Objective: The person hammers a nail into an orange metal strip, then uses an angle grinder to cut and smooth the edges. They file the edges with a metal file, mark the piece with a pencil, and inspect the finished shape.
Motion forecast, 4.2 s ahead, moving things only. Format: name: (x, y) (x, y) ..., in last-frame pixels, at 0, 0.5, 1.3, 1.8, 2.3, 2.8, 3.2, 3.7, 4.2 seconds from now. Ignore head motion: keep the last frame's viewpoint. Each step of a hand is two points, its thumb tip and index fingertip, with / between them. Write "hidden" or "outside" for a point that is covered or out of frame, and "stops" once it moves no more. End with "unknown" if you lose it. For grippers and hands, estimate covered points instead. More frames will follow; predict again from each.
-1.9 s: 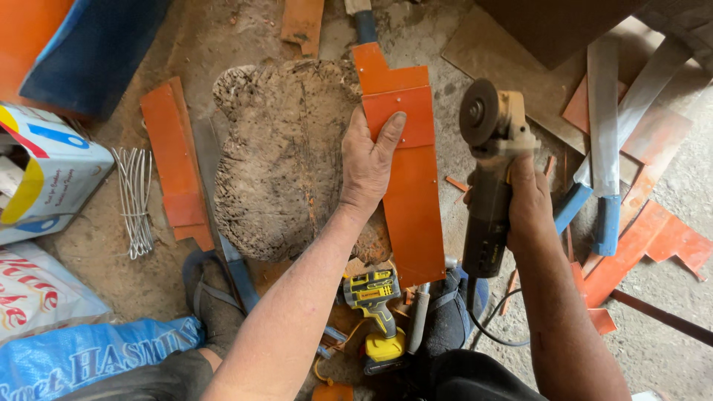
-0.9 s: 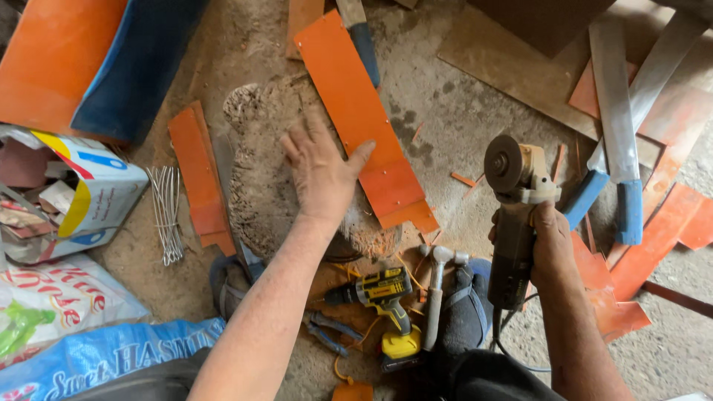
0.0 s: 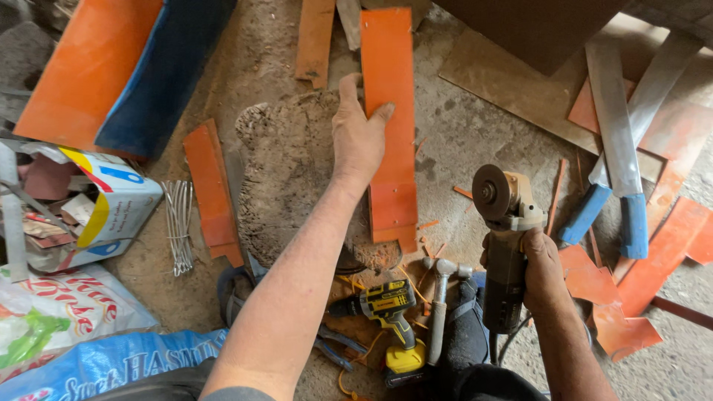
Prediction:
orange riveted sheath strip: (391, 128) (408, 107) (424, 108) (424, 108) (425, 109) (423, 111) stops
angle grinder: (507, 248) (501, 244) (493, 241) (490, 237) (486, 232) (484, 230) (482, 226) (484, 222) (482, 218)
left hand: (388, 105)/(362, 77) (385, 54)/(365, 48) (386, 74)/(383, 76) (387, 74)/(384, 77) (387, 76)/(384, 77) (386, 76)/(383, 77) (386, 77)/(383, 78) (390, 74)/(388, 75) (386, 61)/(385, 80)
right hand: (538, 232)/(492, 235) (534, 237)/(490, 231) (512, 229)/(484, 233) (508, 226)/(481, 226) (504, 218)/(480, 221) (501, 215)/(483, 217) (497, 210)/(480, 210) (502, 206)/(483, 208) (502, 202)/(480, 204)

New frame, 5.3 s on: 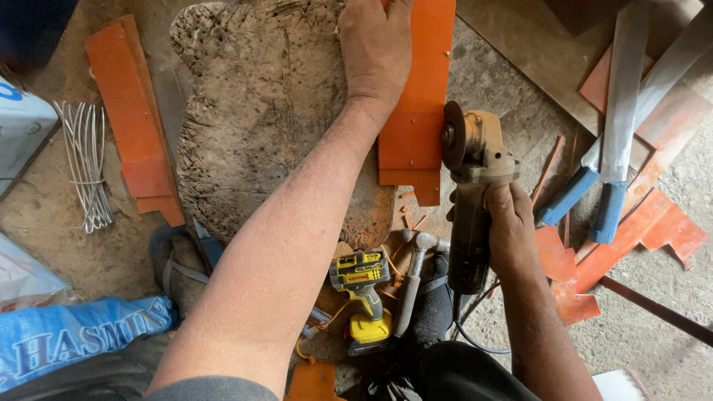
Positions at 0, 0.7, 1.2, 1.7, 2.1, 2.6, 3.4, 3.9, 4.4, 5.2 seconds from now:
orange riveted sheath strip: (424, 69) (410, 50) (325, 39) (286, 60) (290, 98) (318, 114) outside outside stops
angle grinder: (476, 198) (501, 194) (492, 185) (523, 187) (508, 159) (534, 172) (561, 162) stops
orange riveted sheath strip: (130, 118) (130, 118) (130, 118) (130, 118) (130, 118) (130, 118) (130, 118) (130, 118) (130, 118) (180, 68)
small red-orange rectangular piece: (147, 179) (147, 179) (147, 179) (147, 179) (147, 179) (147, 179) (147, 179) (147, 179) (147, 179) (200, 120)
left hand: outside/(397, 1) outside outside (219, 33)/(212, 8) (224, 78)/(230, 62) (263, 93)/(261, 80) (318, 79)/(298, 59) (335, 101)/(309, 70) (168, 66)/(169, 56) (217, 128)/(176, 123)
right hand: (502, 177)/(471, 182) (513, 194)/(493, 174) (504, 164)/(476, 166) (498, 185)/(509, 175) (484, 165)/(510, 155) (515, 175)/(548, 172) (512, 4)/outside outside (528, 322)/(533, 289) (381, 363)/(389, 334)

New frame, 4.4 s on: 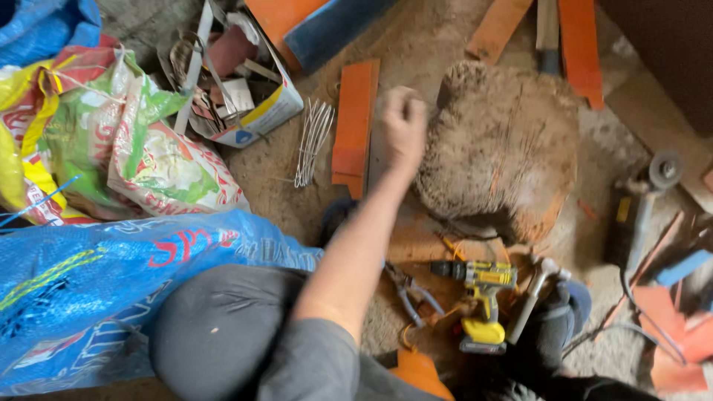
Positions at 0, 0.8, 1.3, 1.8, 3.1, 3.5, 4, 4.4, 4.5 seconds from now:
orange riveted sheath strip: (354, 125) (362, 117) (361, 113) (361, 118) (352, 109) (616, 118) outside (629, 215) (600, 217)
small red-orange rectangular piece: (349, 160) (362, 152) (361, 146) (356, 157) (349, 139) (525, 225) (674, 353) (674, 301) (648, 284)
left hand: (413, 107)/(412, 102) (369, 161)/(340, 152) (370, 158)/(342, 149) (353, 147)/(345, 127) (370, 149)/(330, 135) (522, 218)/(477, 166) (626, 326)/(623, 271) (595, 265)/(599, 231) (588, 258)/(588, 224)
right hand: (656, 288)/(654, 272) (538, 313)/(541, 296) (517, 311)/(520, 296) (512, 317)/(517, 300) (500, 310)/(504, 284) (570, 289)/(570, 259) (669, 314)/(651, 268) outside outside/(702, 288)

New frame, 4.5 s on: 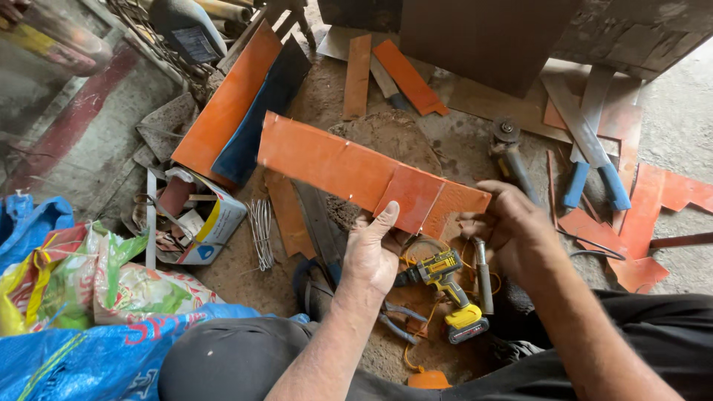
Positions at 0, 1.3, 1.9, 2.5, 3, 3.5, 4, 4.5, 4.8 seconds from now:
orange riveted sheath strip: (365, 178) (425, 245) (430, 244) (424, 245) (422, 242) (420, 243) (433, 240) (403, 249) (419, 253)
small red-orange rectangular piece: (410, 199) (437, 197) (443, 197) (433, 191) (429, 196) (426, 206) (441, 212) (433, 216) (428, 219)
left hand: (392, 206)/(390, 187) (421, 225)/(404, 186) (418, 224)/(411, 190) (406, 218)/(393, 186) (409, 217)/(413, 201) (416, 231)/(425, 214) (439, 248)/(438, 210) (453, 267)/(458, 249) (461, 268)/(444, 227)
right hand: (497, 193)/(475, 186) (465, 215)/(467, 185) (472, 208)/(469, 189) (446, 233)/(472, 187) (444, 233)/(459, 193) (443, 234)/(448, 209) (445, 234)/(445, 214) (459, 239)/(455, 224) (448, 238)/(448, 215)

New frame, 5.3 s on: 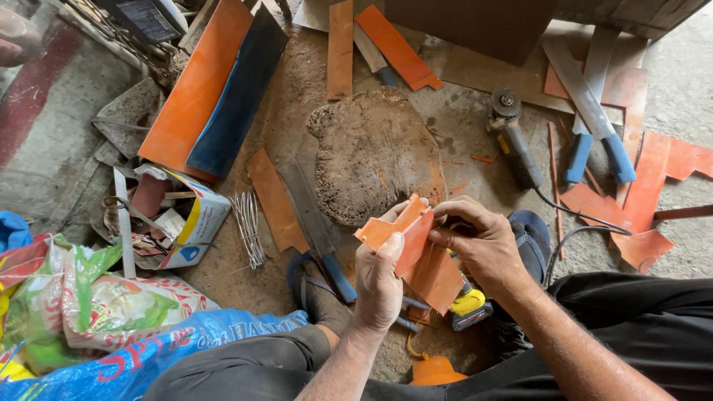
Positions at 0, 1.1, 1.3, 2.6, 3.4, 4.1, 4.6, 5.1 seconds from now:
orange riveted sheath strip: (419, 254) (303, 196) (317, 199) (335, 180) (313, 231) (335, 233) (342, 237) (342, 238)
small red-orange rectangular piece: (416, 243) (441, 188) (403, 185) (390, 184) stops
blue-handled machete: (588, 108) (588, 108) (588, 108) (586, 125) (310, 224) (308, 243) (291, 240) (288, 232)
left hand: (395, 236)/(412, 205) (281, 205)/(238, 172) (294, 200)/(253, 174) (293, 192)/(280, 160) (341, 281)/(292, 198) (352, 269)/(303, 208) (365, 271)/(308, 213) (365, 270)/(309, 216)
right hand: (431, 238)/(433, 220) (463, 188)/(463, 183) (421, 182)/(422, 173) (572, 162)/(579, 157) (404, 301)/(395, 275) (398, 312)/(391, 277) (403, 314)/(394, 281) (405, 317)/(395, 285)

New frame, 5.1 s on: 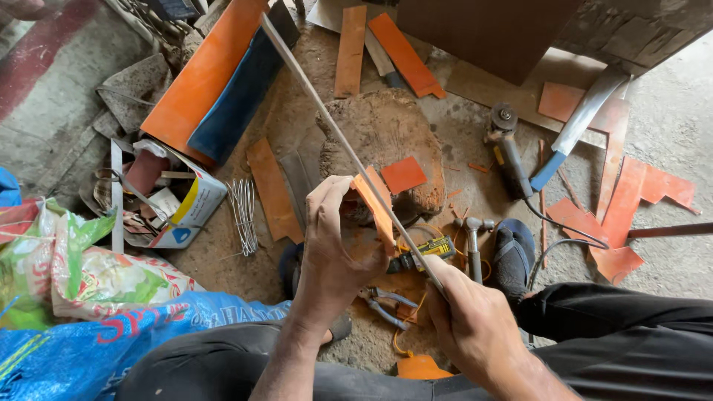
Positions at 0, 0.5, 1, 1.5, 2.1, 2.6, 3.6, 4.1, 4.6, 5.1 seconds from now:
orange riveted sheath strip: (378, 208) (378, 206) (380, 213) (393, 220) (313, 169) (292, 173) (304, 187) (288, 214) stops
blue-handled machete: (362, 173) (368, 156) (366, 166) (383, 191) (457, 162) (385, 188) (372, 185) (370, 197) (349, 195) (347, 191)
left hand: (394, 243)/(350, 181) (403, 246)/(348, 178) (404, 247)/(351, 181) (322, 195)/(354, 202) (320, 182)/(306, 151) (344, 190)/(294, 151) (347, 211)/(318, 191) (330, 216)/(312, 204) stops
right hand: (428, 294)/(421, 261) (432, 291)/(424, 257) (434, 296)/(428, 263) (444, 305)/(437, 273) (479, 298)/(467, 282) (417, 260)/(413, 236) (414, 267)/(404, 238) (403, 256)/(400, 239) (395, 242)/(389, 226) (393, 240)/(387, 225)

